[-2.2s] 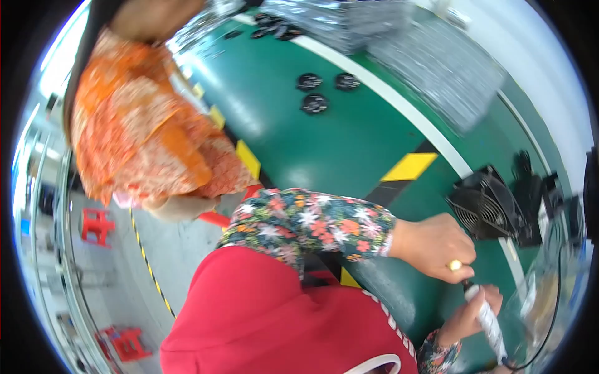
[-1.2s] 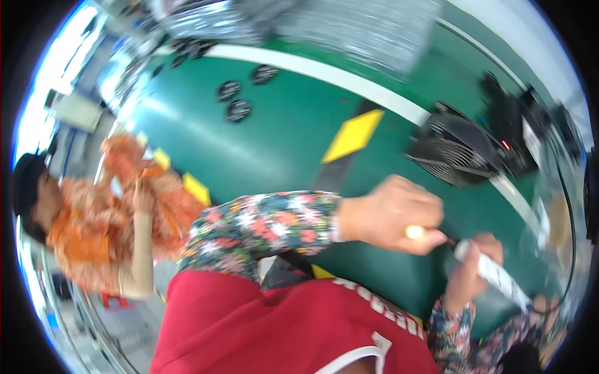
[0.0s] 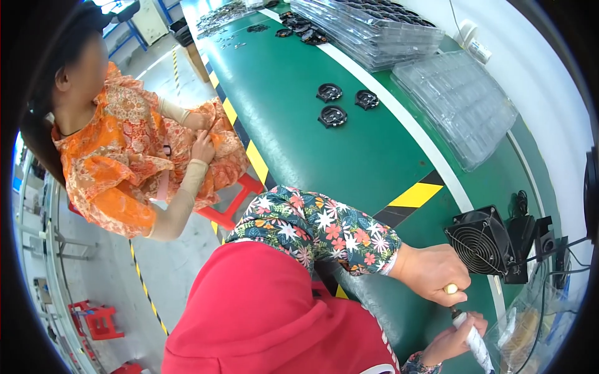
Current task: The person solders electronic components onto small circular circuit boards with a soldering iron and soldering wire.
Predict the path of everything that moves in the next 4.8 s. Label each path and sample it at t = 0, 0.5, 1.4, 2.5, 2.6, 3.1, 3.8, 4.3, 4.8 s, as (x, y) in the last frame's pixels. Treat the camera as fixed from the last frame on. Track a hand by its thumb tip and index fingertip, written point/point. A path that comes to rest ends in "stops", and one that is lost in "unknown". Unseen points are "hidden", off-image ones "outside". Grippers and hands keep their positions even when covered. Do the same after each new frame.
white-handled soldering iron: (473, 338) (469, 325) (473, 333) (468, 317) (470, 319) (468, 325) stops
yellow-handled pointed tool: (451, 289) (448, 285) (450, 288) (435, 280) (440, 277) (442, 282) stops
left hand: (461, 301)/(448, 287) (456, 297)/(446, 283) (458, 299)/(447, 288) (451, 289)/(442, 279) (455, 289)/(443, 280) (459, 291)/(445, 284) stops
right hand: (476, 318)/(472, 320) (471, 307)/(467, 307) (475, 313)/(470, 314) (466, 301)/(468, 304) (466, 299)/(468, 302) (462, 303)/(464, 306) stops

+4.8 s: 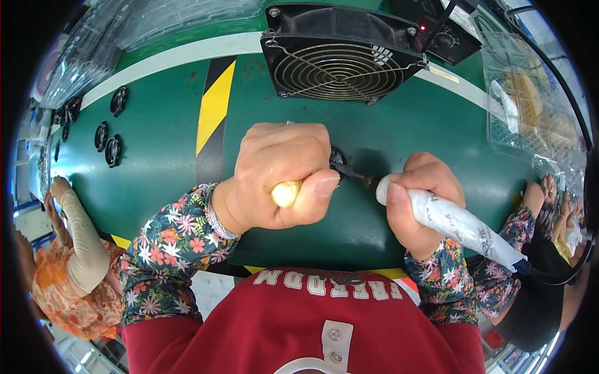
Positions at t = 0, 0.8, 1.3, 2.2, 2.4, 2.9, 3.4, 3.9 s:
white-handled soldering iron: (432, 211) (442, 204) (440, 206) (434, 200) (435, 201) (429, 209) (458, 200) (457, 185)
yellow-handled pointed tool: (285, 194) (291, 191) (291, 189) (290, 186) (291, 187) (299, 184) (282, 266) (178, 248)
right hand: (387, 185)/(406, 186) (393, 183)/(409, 185) (392, 183)/(407, 185) (392, 180)/(402, 183) (391, 179)/(403, 185) (379, 185)/(393, 187) (428, 172)/(434, 178) (439, 157)/(441, 164)

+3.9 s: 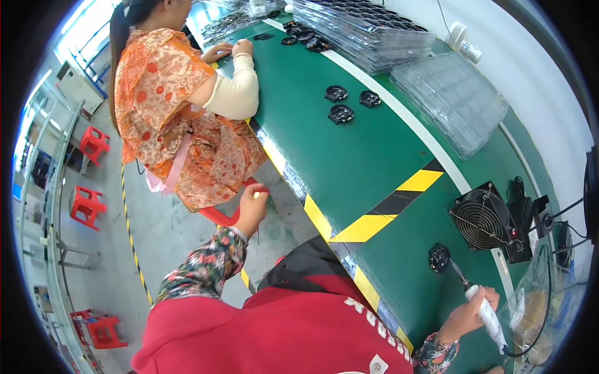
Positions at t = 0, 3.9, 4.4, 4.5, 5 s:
white-handled soldering iron: (484, 309) (463, 296) (466, 297) (467, 297) (484, 311)
right hand: (486, 289)/(484, 294) (461, 277)/(465, 286) (465, 277)/(468, 287) (466, 278)/(469, 287) (484, 291)/(484, 296)

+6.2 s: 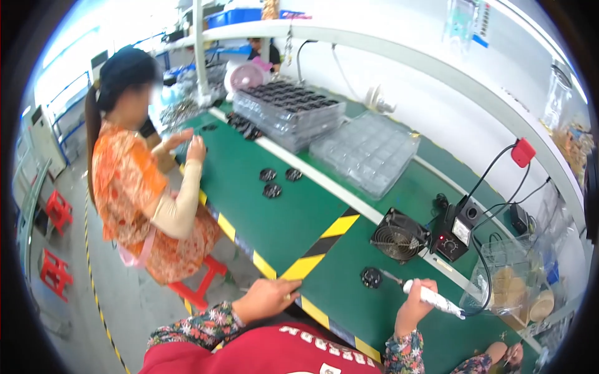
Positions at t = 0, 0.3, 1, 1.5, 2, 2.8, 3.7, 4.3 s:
white-handled soldering iron: (426, 295) (429, 302) (420, 287) (419, 279) (436, 294) (430, 297) (429, 298) (423, 300)
left hand: (302, 296)/(304, 285) (308, 290)/(308, 278) (297, 278)/(306, 271) (298, 268)/(305, 261) (318, 277)/(319, 270) (359, 287)/(369, 282) (359, 287)/(368, 277) (356, 287)/(365, 278)
right hand: (419, 281)/(422, 286) (424, 288)/(428, 292) (408, 275)/(409, 279) (406, 268)/(408, 274) (424, 278)/(426, 282) (420, 283)/(421, 287) (420, 287)/(423, 288) (410, 286)/(413, 288)

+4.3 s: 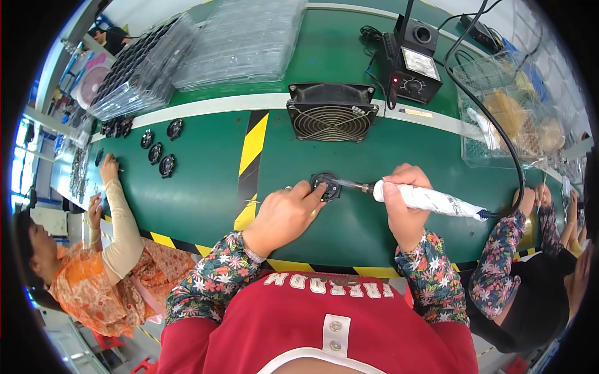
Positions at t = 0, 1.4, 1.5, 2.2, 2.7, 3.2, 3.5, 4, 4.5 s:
white-handled soldering iron: (414, 196) (399, 204) (399, 203) (396, 206) (395, 225) (363, 210) (399, 200) (392, 201) (410, 201)
yellow-handled pointed tool: (255, 201) (271, 195) (279, 191) (296, 195) (297, 198) (284, 192) (270, 192) (251, 194) (276, 180)
left hand: (324, 207)/(326, 190) (299, 181)/(301, 184) (299, 183)/(304, 184) (324, 184)/(317, 190) (326, 185)/(317, 191) (306, 180)/(302, 191) (294, 257)/(300, 233) (310, 212)/(318, 192) (343, 202)/(339, 197)
right hand: (387, 184)/(392, 184) (365, 193)/(376, 193) (364, 193)/(375, 193) (366, 195)/(375, 196) (359, 204)/(370, 205) (351, 201)/(368, 203) (373, 187)/(387, 192) (370, 190)/(387, 192) (390, 182)/(405, 186)

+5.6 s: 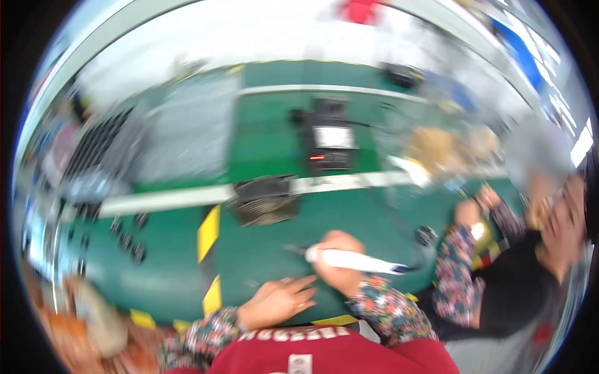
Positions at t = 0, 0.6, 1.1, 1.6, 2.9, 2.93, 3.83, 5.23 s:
white-handled soldering iron: (346, 259) (362, 249) (360, 246) (364, 243) (346, 260) (345, 260) (334, 269) (330, 267)
yellow-handled pointed tool: hidden (156, 298) (173, 286) (225, 273) (227, 279) (227, 279) (214, 283) (245, 282)
round black circuit board: (139, 252) (139, 259) (182, 248) (267, 270) (277, 272) (278, 271) (273, 268) (268, 263)
left hand: (316, 304)/(315, 293) (165, 250)/(155, 246) (197, 248)/(194, 249) (272, 271)/(272, 264) (281, 280)/(281, 268) (283, 281)/(283, 269) (275, 285)/(275, 273) (267, 272)/(263, 274)
right hand: (318, 253)/(324, 251) (344, 239)/(349, 240) (344, 234)/(349, 236) (348, 230)/(351, 233) unknown

